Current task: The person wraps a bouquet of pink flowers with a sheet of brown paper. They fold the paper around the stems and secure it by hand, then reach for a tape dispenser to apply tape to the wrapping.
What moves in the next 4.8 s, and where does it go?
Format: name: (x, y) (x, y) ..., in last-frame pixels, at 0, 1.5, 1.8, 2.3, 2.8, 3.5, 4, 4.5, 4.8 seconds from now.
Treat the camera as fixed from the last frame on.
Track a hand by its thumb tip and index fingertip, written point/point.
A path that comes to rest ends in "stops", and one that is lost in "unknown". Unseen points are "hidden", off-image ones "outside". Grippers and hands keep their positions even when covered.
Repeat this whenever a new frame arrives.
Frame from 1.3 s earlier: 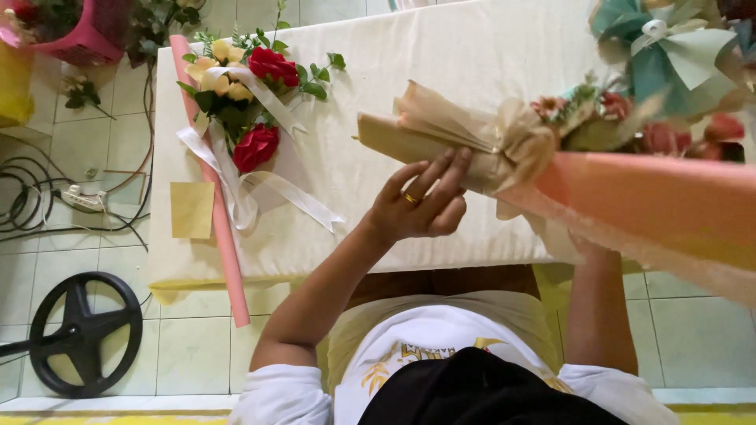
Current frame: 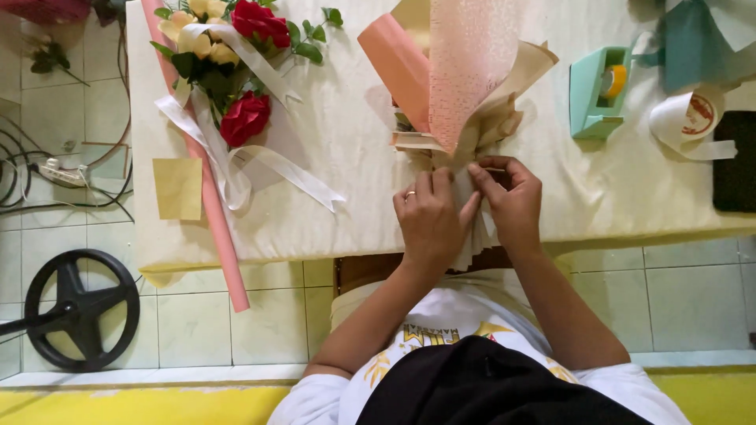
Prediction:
left hand: (478, 195)/(448, 178) (437, 179)/(435, 158) (444, 181)/(427, 157) (449, 176)/(412, 157) (425, 165)/(427, 149) (432, 159)/(434, 154) (436, 158)/(439, 152) (435, 159)/(439, 154) (444, 165)/(441, 153)
right hand: (470, 167)/(480, 162) (481, 150)/(490, 152) (477, 150)/(487, 151) (480, 149)/(490, 149) (492, 150)/(495, 140) (494, 158)/(485, 156) (469, 157)/(463, 148) (446, 159)/(444, 149) (452, 158)/(461, 156)

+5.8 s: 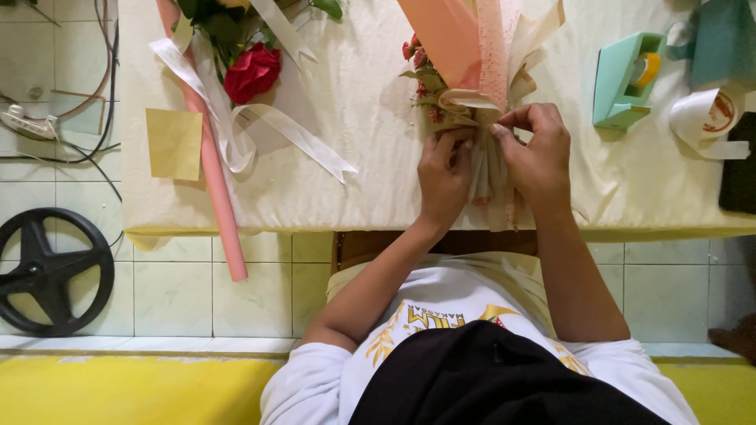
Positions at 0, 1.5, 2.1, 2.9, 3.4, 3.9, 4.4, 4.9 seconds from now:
pink flower bouquet wrapped in pink and brown paper: (478, 89) (491, 91) (466, 99) (469, 103) stops
left hand: (466, 141)/(464, 135) (491, 165)/(454, 145) (473, 170)/(446, 153) (486, 186)/(481, 161) (454, 168)/(447, 154) (485, 165)/(470, 159) (449, 169)/(461, 158) (457, 166)/(451, 163)
right hand: (496, 127)/(507, 122) (489, 152)/(496, 127) (470, 153)/(498, 153) (481, 168)/(503, 162) (481, 168)/(502, 159) (477, 169)/(499, 157) (469, 163)/(492, 158) (469, 159)/(494, 156)

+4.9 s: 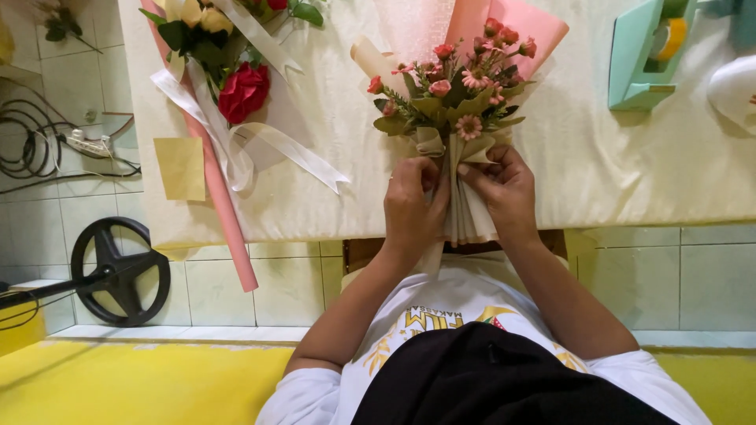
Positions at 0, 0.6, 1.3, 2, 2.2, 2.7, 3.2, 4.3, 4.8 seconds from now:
pink flower bouquet wrapped in pink and brown paper: (455, 109) (451, 110) (451, 110) (446, 114) (448, 116) (444, 113) (446, 114) (440, 113) (437, 114)
left hand: (444, 175)/(435, 174) (447, 175)/(447, 168) (459, 186)/(442, 153) (433, 172)/(429, 159) (439, 166)/(432, 163) (431, 162)/(427, 163) (430, 159)/(427, 166) stops
right hand: (457, 166)/(485, 160) (456, 166)/(484, 163) (459, 165)/(487, 157) (456, 165)/(479, 166) (459, 166)/(481, 167) (466, 163)/(485, 165) (472, 159)/(482, 158) (467, 159)/(479, 152) (700, 62)/(710, 73)

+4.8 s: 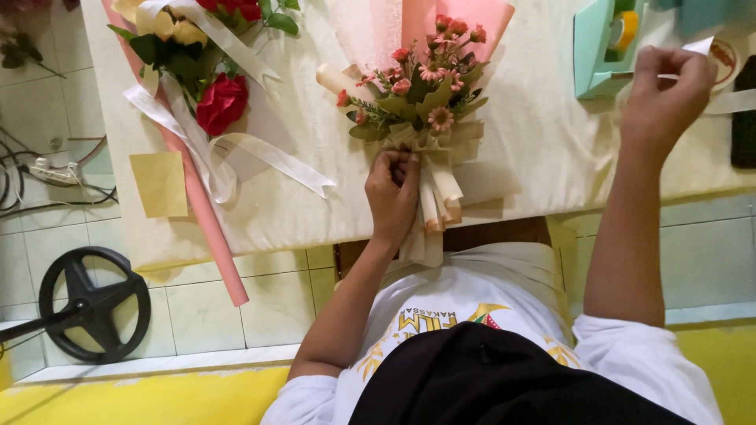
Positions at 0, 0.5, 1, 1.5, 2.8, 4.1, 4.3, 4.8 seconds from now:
left hand: (413, 158)/(409, 165) (415, 159)/(411, 162) (419, 157)/(413, 163) (418, 155)/(411, 162) (412, 163)/(413, 156) (422, 157)/(413, 163) (421, 156)/(413, 162) (411, 156)/(384, 160)
right hand: (654, 49)/(665, 58) (648, 75)/(643, 79) (579, 106)/(581, 117) (453, 173)/(441, 173) (434, 159)/(431, 135) (431, 155)/(432, 122) (436, 155)/(435, 117) (439, 157)/(460, 79)

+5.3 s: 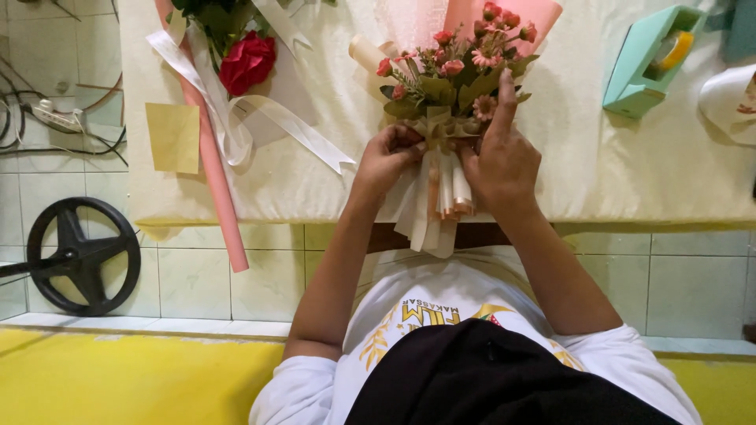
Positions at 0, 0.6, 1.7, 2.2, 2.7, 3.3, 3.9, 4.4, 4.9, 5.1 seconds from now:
pink flower bouquet wrapped in pink and brown paper: (451, 94) (466, 97) (440, 125) (423, 127) (408, 157) (434, 139) (435, 134) (436, 134) (441, 118) (438, 128)
left hand: (424, 148)/(420, 140) (468, 149)/(425, 128) (460, 165)/(445, 120) (404, 165)/(402, 134) (454, 176)/(456, 131) (439, 203)/(450, 156) (444, 204)/(458, 172) (442, 197)/(453, 169) (447, 191)/(453, 168) (449, 195)/(455, 173)
right hand: (462, 144)/(512, 77) (488, 152)/(556, 110) (500, 169)/(514, 165) (492, 176)/(502, 174) (471, 207)/(491, 179) (487, 185)/(510, 181) (484, 192)/(497, 189) (478, 193)/(492, 187) (485, 180)/(499, 180) (478, 184)/(503, 164)

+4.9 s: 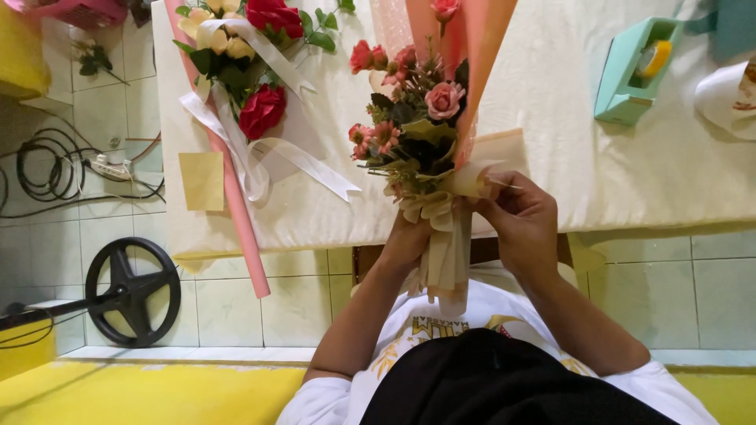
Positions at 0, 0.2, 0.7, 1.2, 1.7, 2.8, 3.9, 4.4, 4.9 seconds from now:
pink flower bouquet wrapped in pink and brown paper: (428, 142) (427, 150) (424, 144) (414, 143) (421, 140) (447, 150) (445, 151) (441, 158) (426, 153)
mint green tape dispenser: (635, 71) (635, 71) (635, 71) (659, 64) (657, 68) (646, 73) stops
left hand: (441, 207)/(447, 185) (443, 210)/(449, 189) (444, 203)/(449, 187) (443, 199)/(448, 185) (445, 194)/(445, 177) (456, 205)/(461, 188) (455, 203)/(457, 186) (470, 218)/(462, 179) (445, 210)/(447, 191)
right hand: (470, 194)/(483, 193) (467, 198)/(490, 178) (656, 77)/(655, 85) (694, 64)/(689, 70) (668, 116)/(665, 127) (477, 215)/(466, 210) (467, 206)/(476, 203) (480, 204)/(494, 205) (479, 214)/(490, 191)

